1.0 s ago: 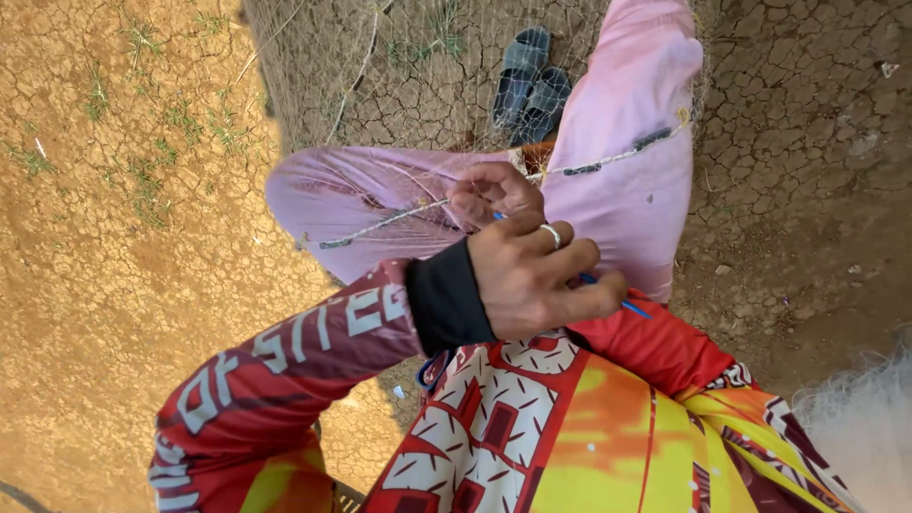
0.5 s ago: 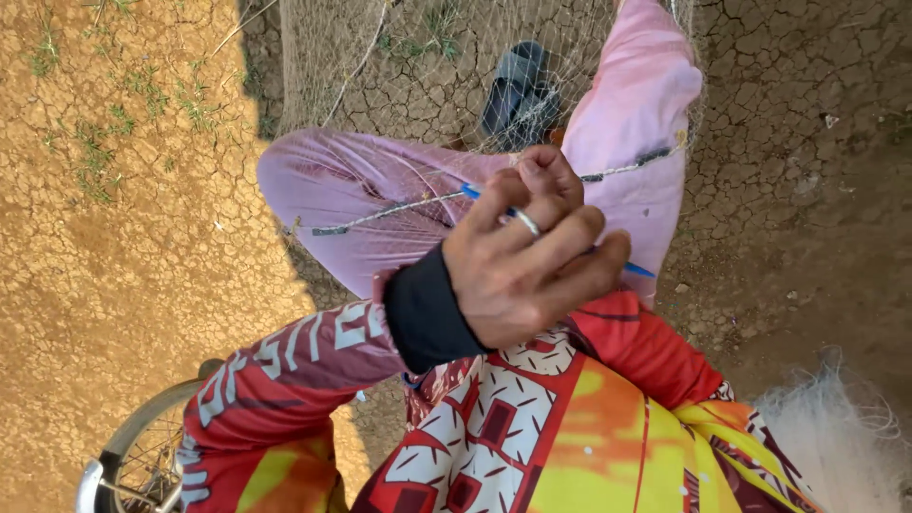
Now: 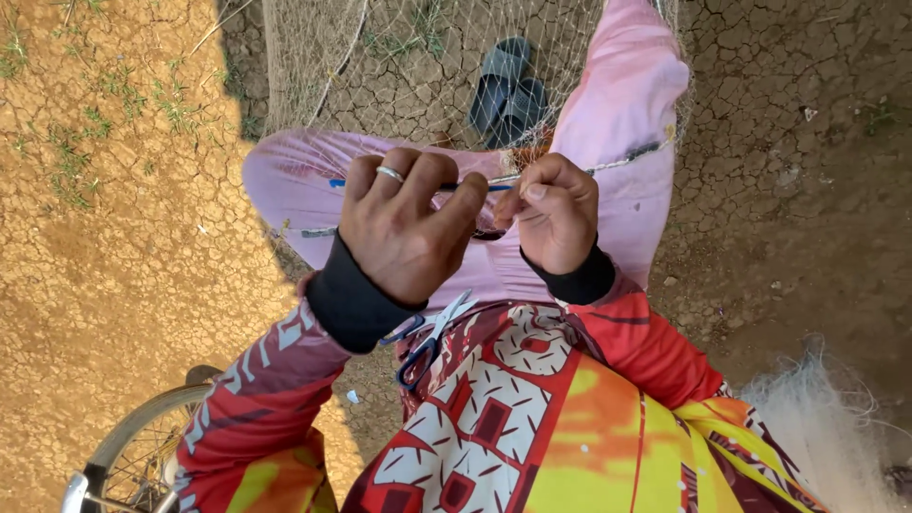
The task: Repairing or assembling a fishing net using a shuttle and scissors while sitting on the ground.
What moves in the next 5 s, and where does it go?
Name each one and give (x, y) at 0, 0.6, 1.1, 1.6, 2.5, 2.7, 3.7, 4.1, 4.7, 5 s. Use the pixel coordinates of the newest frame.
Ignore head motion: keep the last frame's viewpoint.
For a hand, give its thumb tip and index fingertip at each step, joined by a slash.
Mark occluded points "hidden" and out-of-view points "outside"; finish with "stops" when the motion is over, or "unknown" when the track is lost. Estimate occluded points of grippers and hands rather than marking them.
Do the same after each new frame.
blue netting shuttle: (428, 185) (497, 193) (553, 347) (543, 351) (435, 141) (423, 164) (425, 178) (486, 149) (371, 231) (421, 246)
fishing net with weighted rope: (463, 114) (462, 108) (442, 128) (450, 132) (467, 74) (465, 84) (420, 84) (421, 78) (432, 127) (443, 126)
left hand: (471, 200)/(478, 174) (532, 214)/(542, 189) (531, 346)/(550, 334) (524, 349)/(541, 339) (491, 159)/(504, 120) (460, 167)/(457, 153) (425, 188)/(421, 147) (489, 165)/(494, 129) (367, 254)/(397, 235) (411, 265)/(435, 258)
right hand: (535, 189)/(530, 190) (518, 181)/(510, 187) (512, 190)/(509, 187) (512, 182)/(498, 186) (523, 177)/(533, 134) (520, 180)/(537, 136) (484, 173)/(530, 158) (500, 167)/(507, 163) (448, 186)/(476, 194) (440, 216)/(438, 219)

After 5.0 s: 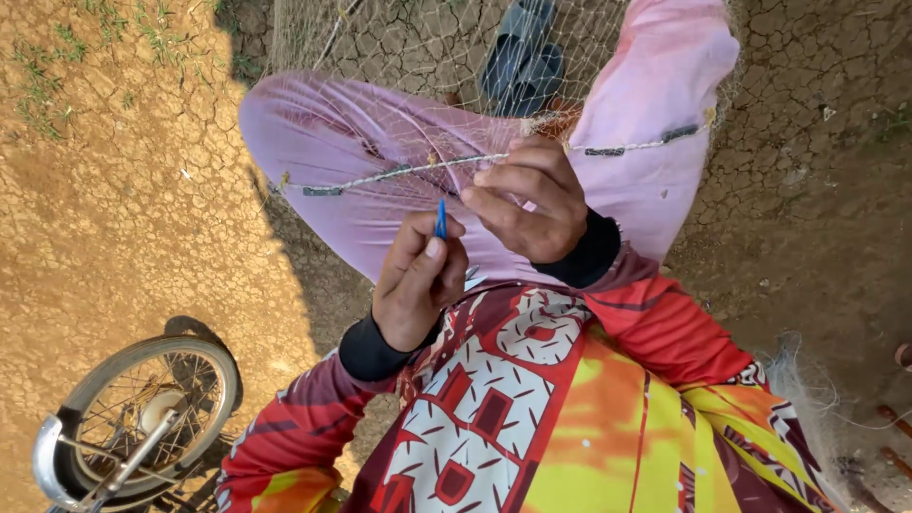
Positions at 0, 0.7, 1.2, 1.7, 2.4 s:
blue netting shuttle: (442, 224) (416, 201) (436, 186) (467, 164) (591, 276)
fishing net with weighted rope: (477, 93) (537, 118) (556, 103) (547, 103) (516, 97)
left hand: (430, 243)/(455, 237) (384, 204)/(406, 188) (531, 127)/(515, 127) (509, 186)/(507, 155) (575, 282)/(570, 255)
right hand: (466, 192)/(464, 195) (480, 214)/(488, 217) (470, 232)/(475, 223) (511, 200)/(508, 194) (569, 152)/(553, 152)

